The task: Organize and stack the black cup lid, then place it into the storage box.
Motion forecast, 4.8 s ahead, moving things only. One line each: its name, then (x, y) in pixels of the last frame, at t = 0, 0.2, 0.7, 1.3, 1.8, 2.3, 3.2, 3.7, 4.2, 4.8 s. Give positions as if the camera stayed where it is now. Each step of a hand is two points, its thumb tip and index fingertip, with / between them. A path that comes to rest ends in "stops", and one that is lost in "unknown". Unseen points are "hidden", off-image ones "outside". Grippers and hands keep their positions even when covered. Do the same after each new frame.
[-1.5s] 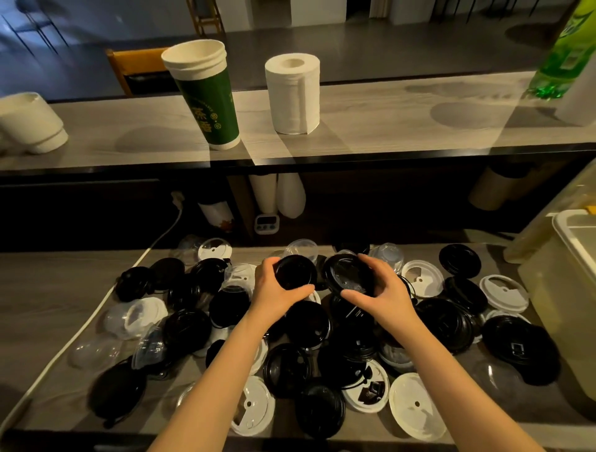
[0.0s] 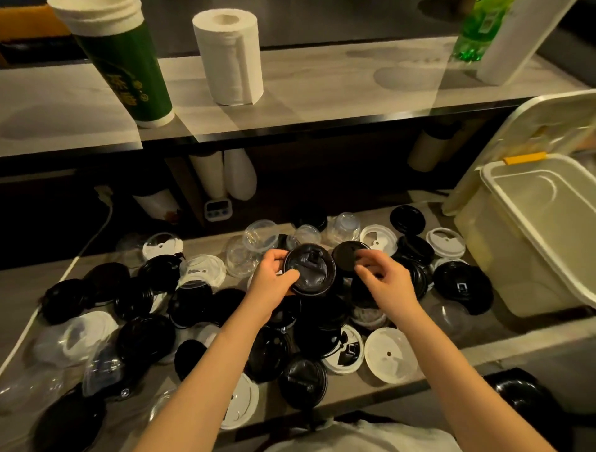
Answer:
stack of black cup lids: (308, 270) (310, 260) (319, 260) (359, 262) (371, 263) (317, 273) (355, 257) (339, 261) (298, 271) (326, 251)
black cup lid: hidden (372, 288) (373, 286) (392, 252) (375, 260) hidden hidden hidden hidden hidden
black cup lid: hidden hidden hidden hidden hidden (369, 289) (371, 254) hidden hidden hidden
black cup lid: hidden hidden hidden hidden hidden hidden hidden (380, 289) (363, 287) (363, 247)
left hand: (297, 272)/(294, 256) (303, 265)/(298, 249) (314, 267)/(309, 255) (359, 259)/(356, 247) (364, 268)/(355, 249) (317, 276)/(308, 265) (342, 256)/(336, 238) (337, 267)/(321, 246) (301, 277)/(278, 260) (332, 250)/(319, 234)
right hand: (357, 268)/(354, 253) (409, 274)/(409, 259) (368, 294)/(377, 278) (390, 277)/(386, 223) (388, 274)/(378, 230) (365, 298)/(363, 264) (366, 281)/(360, 226) (377, 267)/(364, 231) (353, 297)/(356, 267) (356, 268)/(355, 218)

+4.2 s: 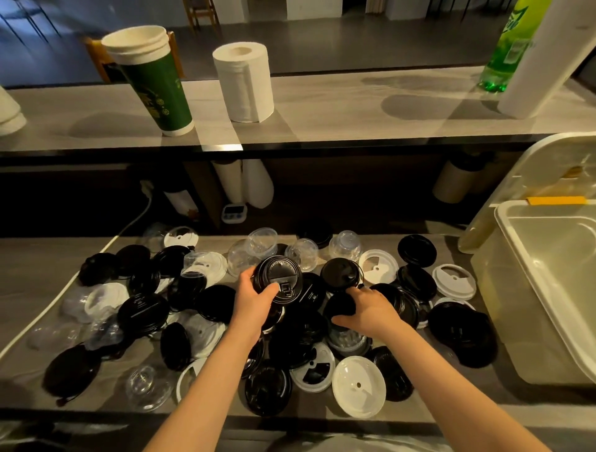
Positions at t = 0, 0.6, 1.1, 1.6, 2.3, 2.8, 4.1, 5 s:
stack of black cup lids: (277, 279) (300, 263) (320, 275) (314, 304) (316, 298) (401, 248) (507, 229) (541, 210)
black cup lid: (344, 308) (329, 264) (328, 274) hidden hidden hidden hidden hidden
white cup lid: (359, 386) (359, 386) (359, 386) (358, 384) (366, 355) (475, 271) (507, 279) (497, 273)
left hand: (278, 284)/(261, 265) (304, 263)/(297, 246) (315, 280)/(307, 252) (314, 309)/(299, 284) (314, 303)/(304, 279) (396, 249)/(384, 229) (496, 230)/(472, 215) (522, 214)/(512, 194)
right hand: (331, 316)/(345, 287) (321, 284)/(332, 236) (324, 302)/(324, 241) (363, 366)/(367, 342) (373, 337)/(380, 335) (488, 260)/(492, 247) (517, 288)/(507, 284) (542, 217)/(534, 209)

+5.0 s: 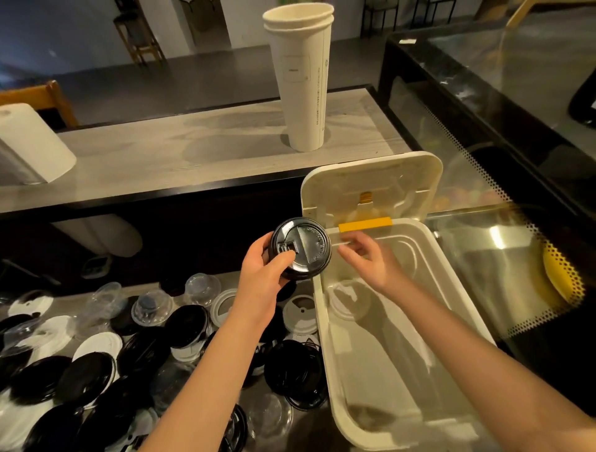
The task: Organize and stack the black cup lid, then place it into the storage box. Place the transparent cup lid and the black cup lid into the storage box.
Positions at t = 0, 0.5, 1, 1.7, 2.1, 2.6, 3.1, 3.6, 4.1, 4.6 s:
stack of black cup lids: (300, 248) (370, 281) (384, 341) (392, 333) (387, 321) stops
stack of black cup lids: hidden hidden hidden hidden hidden (228, 373) (205, 363) (190, 353) (172, 339) (174, 373)
black cup lid: (292, 367) (292, 367) (292, 367) (292, 367) (292, 367) (292, 367) (289, 367) (281, 342) (241, 316) (229, 345)
left hand: (292, 252)/(286, 232) (348, 283)/(327, 243) (339, 306)/(327, 268) (339, 306)/(329, 270) (339, 307)/(327, 269) (282, 296)/(273, 262) (219, 368)/(215, 324) (221, 371)/(212, 316) (197, 305)/(205, 307) (199, 318)/(211, 320)
right hand: (336, 247)/(339, 237) (366, 277)/(364, 253) (379, 330)/(379, 313) (391, 348)/(380, 314) (380, 331)/(381, 301) (332, 281)/(336, 261) (264, 376)/(270, 327) (255, 366)/(278, 316) (211, 345)/(231, 287) (196, 391)/(200, 321)

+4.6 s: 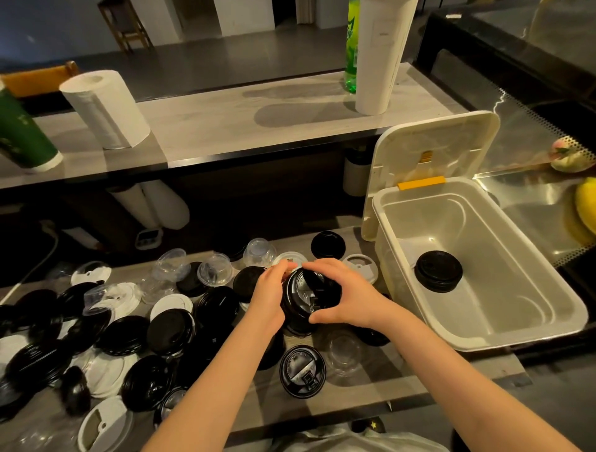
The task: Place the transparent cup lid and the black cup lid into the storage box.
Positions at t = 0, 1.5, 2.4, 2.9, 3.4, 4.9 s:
stack of black cup lids: (307, 292) (286, 297) (400, 217) (402, 223) (415, 225) (448, 265)
transparent cup lid: (344, 352) (334, 338) (448, 255) (418, 292) stops
left hand: (291, 263)/(300, 266) (281, 290)/(274, 278) (379, 216)/(367, 206) (378, 224)/(365, 214) (392, 226)/(376, 213) (415, 250)/(392, 215)
right hand: (307, 317)/(299, 262) (330, 348)/(328, 312) (437, 257)/(432, 224) (422, 313)/(397, 283) (428, 215)/(418, 213) (452, 276)/(420, 245)

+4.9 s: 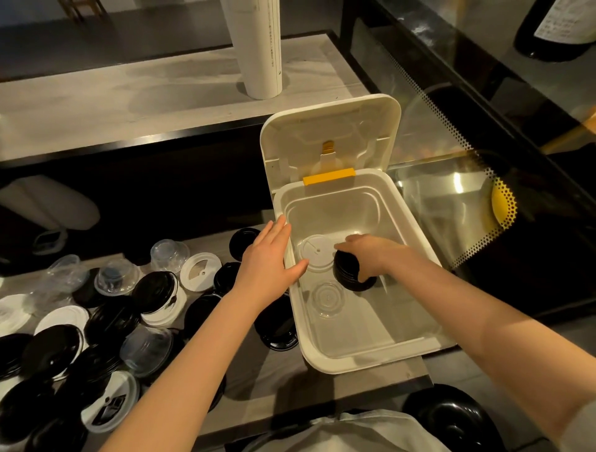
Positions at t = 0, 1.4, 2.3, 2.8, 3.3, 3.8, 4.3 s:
stack of black cup lids with tabs: hidden (203, 319) (169, 279) (154, 282) (167, 284) (110, 291) (101, 290)
black cup lid with tab: hidden (217, 285) (220, 287) (179, 281) (178, 281) hidden hidden
black cup lid with tab: hidden hidden (172, 333) (172, 333) (172, 333) (204, 319) (179, 309)
left hand: (308, 256)/(288, 216) (197, 315)/(191, 289) (186, 290)/(155, 262) (144, 268)/(148, 257) (155, 280)/(149, 259) (95, 289)/(92, 271) (88, 283)/(85, 272)
right hand: (362, 277)/(336, 244) (226, 287)/(232, 269) (197, 311)/(223, 260) (155, 312)/(174, 244) (174, 307)/(165, 247) (211, 334)/(181, 299) (160, 333)/(172, 280)

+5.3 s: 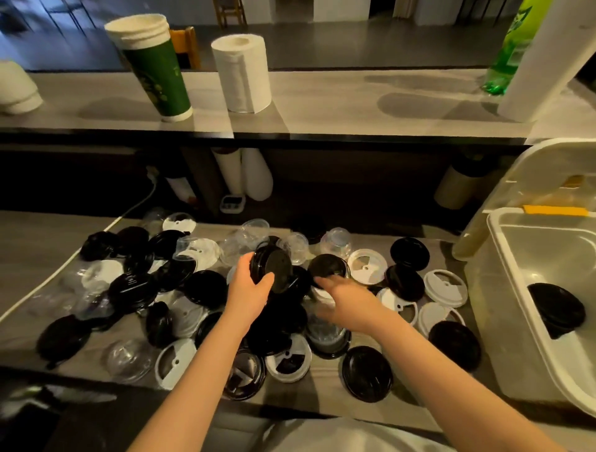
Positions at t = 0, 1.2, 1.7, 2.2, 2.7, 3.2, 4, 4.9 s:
stack of black cup lids with tabs: (271, 268) (448, 234) (498, 246) (497, 259) (553, 244) (587, 329) (560, 371) (564, 369)
transparent dome cup lid: (326, 328) (561, 241) (530, 324) (515, 339) (532, 333) stops
left hand: (272, 270)/(254, 249) (448, 230)/(431, 213) (498, 243)/(481, 223) (497, 256)/(476, 234) (550, 242)/(534, 219) (544, 307)/(522, 264) (541, 302)/(522, 256) (403, 285)/(392, 256)
right hand: (315, 309)/(313, 270) (549, 244)/(578, 224) (537, 335)/(511, 294) (516, 357)/(488, 312) (588, 244)/(581, 216) outside/(578, 298) (566, 361)/(544, 340) (470, 273)/(462, 255)

